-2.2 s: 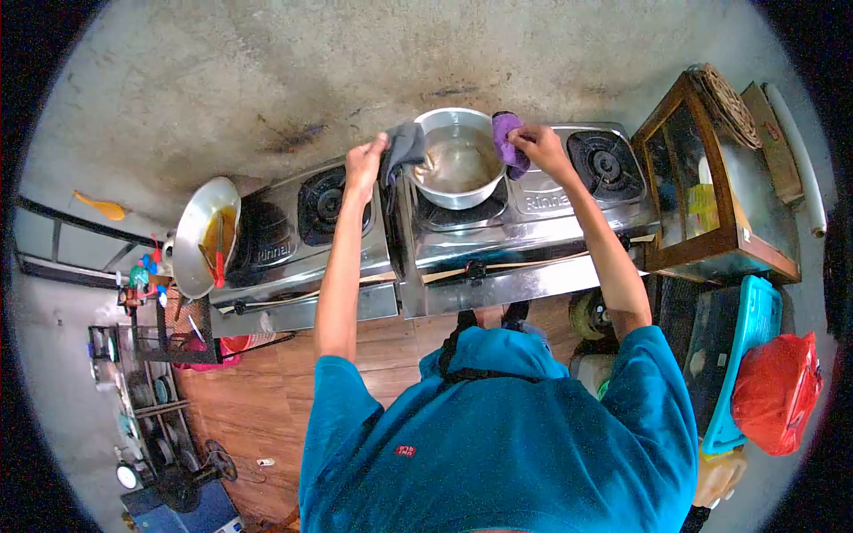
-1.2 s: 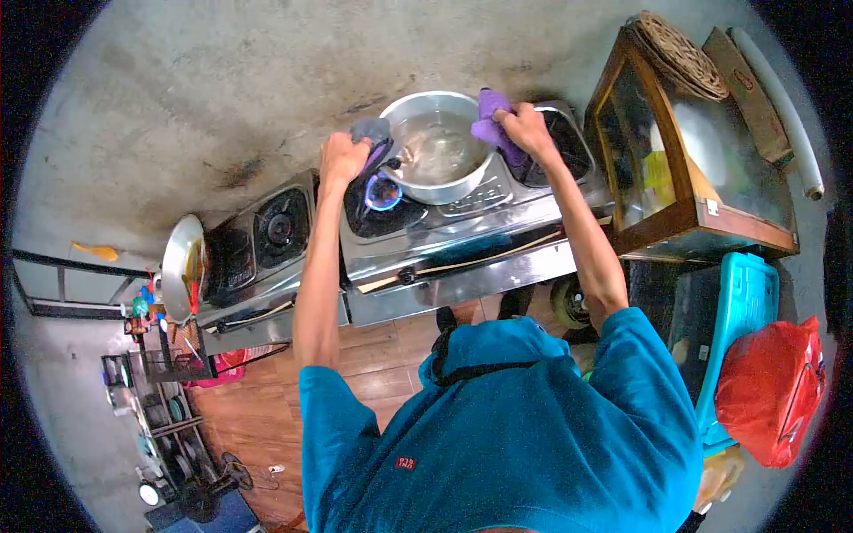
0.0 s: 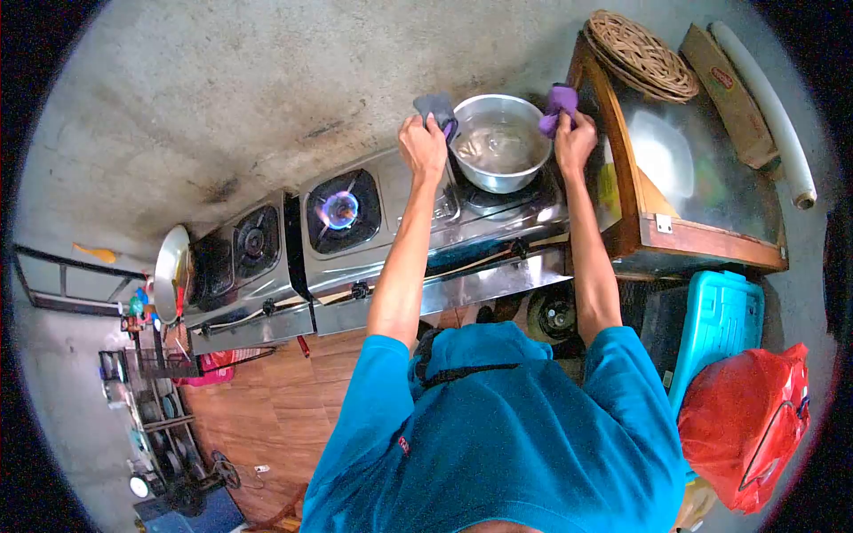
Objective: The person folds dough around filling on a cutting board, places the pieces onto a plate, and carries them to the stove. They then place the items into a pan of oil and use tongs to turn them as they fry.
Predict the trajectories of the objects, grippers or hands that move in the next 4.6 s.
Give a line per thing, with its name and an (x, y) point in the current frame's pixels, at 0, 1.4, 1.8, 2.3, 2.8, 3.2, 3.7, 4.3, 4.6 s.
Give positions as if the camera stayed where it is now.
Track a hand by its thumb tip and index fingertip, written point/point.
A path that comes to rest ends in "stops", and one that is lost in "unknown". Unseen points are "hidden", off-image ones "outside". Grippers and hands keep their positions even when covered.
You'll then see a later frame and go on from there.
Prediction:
gray pot holder: (435, 113) (434, 131) (423, 124) (357, 166) (229, 408) (172, 414) (136, 318) (137, 302) (135, 303)
purple pot holder: (558, 108) (554, 106) (545, 111) (559, 105) (224, 342) (181, 293) (173, 273) (179, 265) (167, 274)
left hand: (433, 117)/(424, 124) (442, 125)/(432, 137) (428, 120)/(419, 131) (359, 175)/(356, 168) (219, 415)/(229, 399) (171, 423)/(170, 412) (130, 322)/(135, 318) (135, 297)/(139, 296) (133, 300)/(137, 299)
right hand: (565, 114)/(569, 111) (552, 105)/(565, 108) (540, 108)/(555, 111) (553, 109)/(573, 112) (224, 342)/(221, 335) (178, 292)/(185, 294) (167, 270)/(176, 271) (175, 261)/(181, 262) (163, 271)/(169, 272)

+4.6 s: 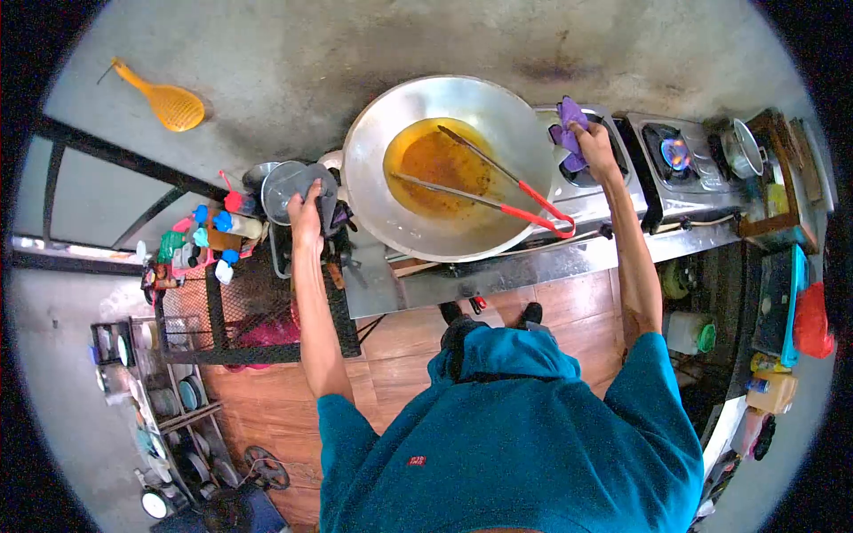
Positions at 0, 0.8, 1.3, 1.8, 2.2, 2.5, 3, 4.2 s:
large silver wok with oil: (449, 168) (689, 190) (693, 148) (685, 146) stops
gray pot holder: (312, 195) (606, 189) (642, 125) (637, 126) (632, 128) (625, 175) (556, 204) (514, 192)
purple pot holder: (570, 132) (741, 175) (740, 156) (732, 150) (743, 153) (774, 160) (570, 172) (543, 185)
left hand: (315, 182)/(318, 185) (680, 175)/(668, 174) (691, 121)/(685, 123) (685, 122)/(680, 124) (679, 125)/(671, 129) (675, 171)/(671, 163) (596, 200)/(588, 189) (684, 192)/(680, 191)
right hand: (568, 123)/(565, 130) (757, 173)/(755, 177) (752, 150)/(751, 157) (745, 144)/(743, 151) (755, 150)/(754, 156) (785, 162)/(779, 160) (617, 182)/(618, 171) (754, 213)/(750, 214)

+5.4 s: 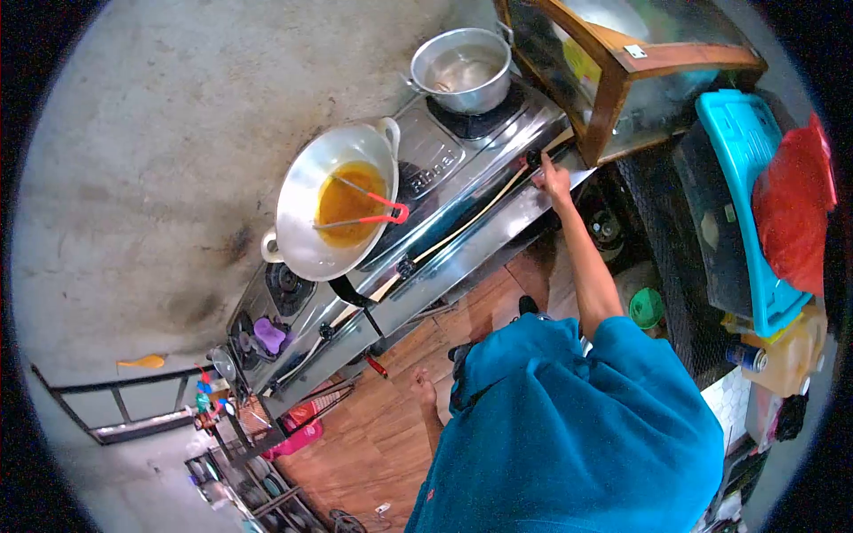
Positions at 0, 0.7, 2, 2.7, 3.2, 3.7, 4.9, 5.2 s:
red-handled metal tongs: (365, 209) (365, 209) (349, 210) (347, 218) (323, 235) (320, 235) (225, 412) (223, 420)
black stove knob: (534, 159) (518, 191) hidden hidden hidden hidden hidden hidden
left hand: (426, 370)/(416, 368) (425, 439)/(428, 439) (399, 421)/(401, 418) (402, 420)/(401, 417) (390, 414)/(393, 416) (376, 331)/(378, 330) (372, 493)/(373, 491) (327, 493)/(328, 490)
right hand: (542, 154)/(538, 171) (486, 332)/(487, 330) (326, 261)/(341, 245) (325, 270)/(337, 258) (306, 301)/(334, 282) (314, 298)/(343, 286) (231, 440)/(239, 428) (228, 429)/(232, 421)

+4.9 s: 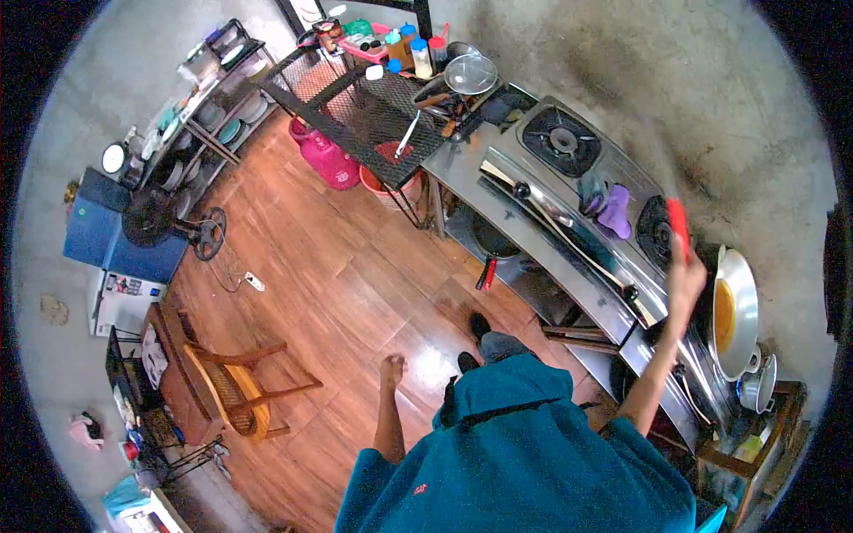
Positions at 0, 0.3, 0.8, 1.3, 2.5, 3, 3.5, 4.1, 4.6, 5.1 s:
red-handled metal tongs: (674, 207) (490, 85) (457, 79) (422, 86) hidden hidden hidden hidden hidden hidden
folded square dough parcel: hidden hidden hidden hidden (193, 108) (193, 108) (193, 108) (191, 110) (186, 108) (174, 102)
left hand: (402, 356)/(401, 353) (377, 292)/(377, 287) (350, 343)/(355, 345) (254, 240)/(257, 241) (168, 159)/(171, 159) (160, 121)/(161, 123) (173, 101)/(171, 102) (176, 101)/(174, 102) (171, 102)/(171, 105) (159, 99)/(165, 94)
right hand: (676, 237)/(675, 247) (504, 108)/(516, 119) (459, 100)/(473, 100) (417, 105)/(424, 101) (174, 127)/(175, 127) (183, 109)/(185, 109) (178, 97)/(183, 94) (179, 102)/(184, 99) (175, 100)/(178, 98) (164, 94)/(162, 92)

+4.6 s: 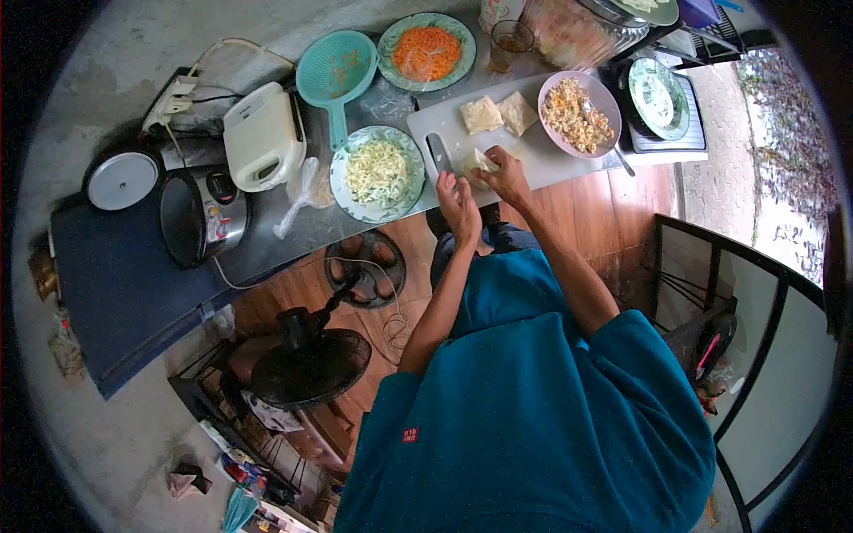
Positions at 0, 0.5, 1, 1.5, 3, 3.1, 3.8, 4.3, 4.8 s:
folded square dough parcel: (477, 167) (469, 172) (444, 183) (416, 264) hidden (432, 274) (430, 265) (439, 241) (461, 231)
folded square dough parcel: (480, 116) (480, 116) (480, 116) (480, 116) (485, 126) (487, 126) (483, 129) (479, 120) (506, 181)
left hand: (464, 179)/(445, 169) (414, 157)/(452, 124) (360, 176)/(393, 99) (356, 254)/(368, 197) unknown
right hand: (477, 171)/(488, 158) (479, 190)/(475, 167) (527, 180)/(529, 137) (528, 107)/(518, 85) (482, 131)/(485, 107) (481, 132)/(484, 107) (484, 133)/(479, 117) (484, 110)/(482, 105) (514, 184)/(515, 164)

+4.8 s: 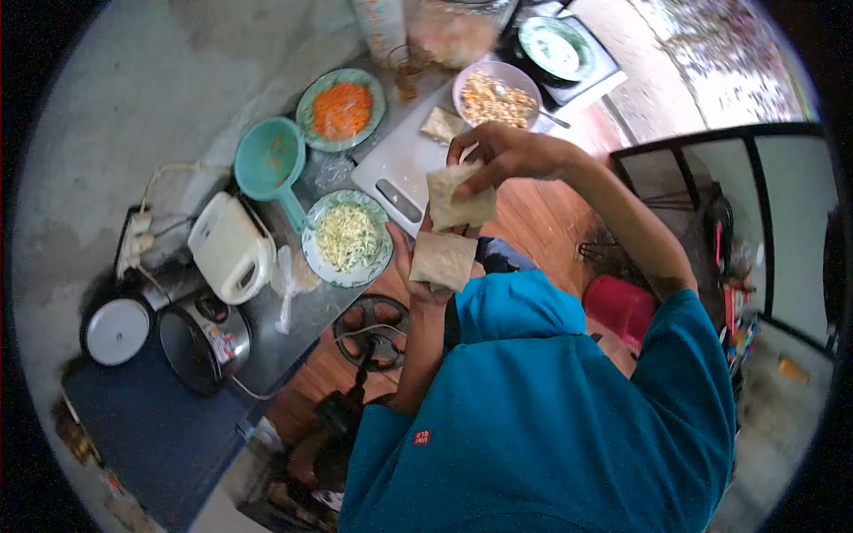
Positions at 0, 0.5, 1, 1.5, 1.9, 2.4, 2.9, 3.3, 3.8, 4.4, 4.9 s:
folded square dough parcel: (443, 261) (586, 337) (686, 401) (716, 416) (725, 441) (706, 477) (703, 479) (711, 481) (699, 493) (659, 522) (657, 516)
folded square dough parcel: (460, 196) (678, 333) (731, 416) (737, 432) (734, 456) (712, 487) (710, 485) (718, 486) (710, 499) (667, 532) (668, 527)
left hand: (383, 226)/(443, 192) (580, 274)/(623, 281) (704, 373)/(706, 380) (728, 402)/(719, 413) (734, 434)/(721, 444) (714, 472)/(705, 479) (710, 472)/(704, 480) (718, 475)/(713, 478) (703, 491)/(708, 484) (654, 528)/(661, 518) (649, 525)/(656, 513)
right hand: (466, 197)/(459, 177) (636, 307)/(636, 283) (722, 388)/(719, 374) (696, 416)/(693, 414) (624, 467)/(619, 468) (630, 475)/(625, 478) (679, 481)/(678, 479) (656, 486)/(655, 484) (708, 483)/(707, 483) (670, 509)/(669, 509) (668, 495)/(668, 494)

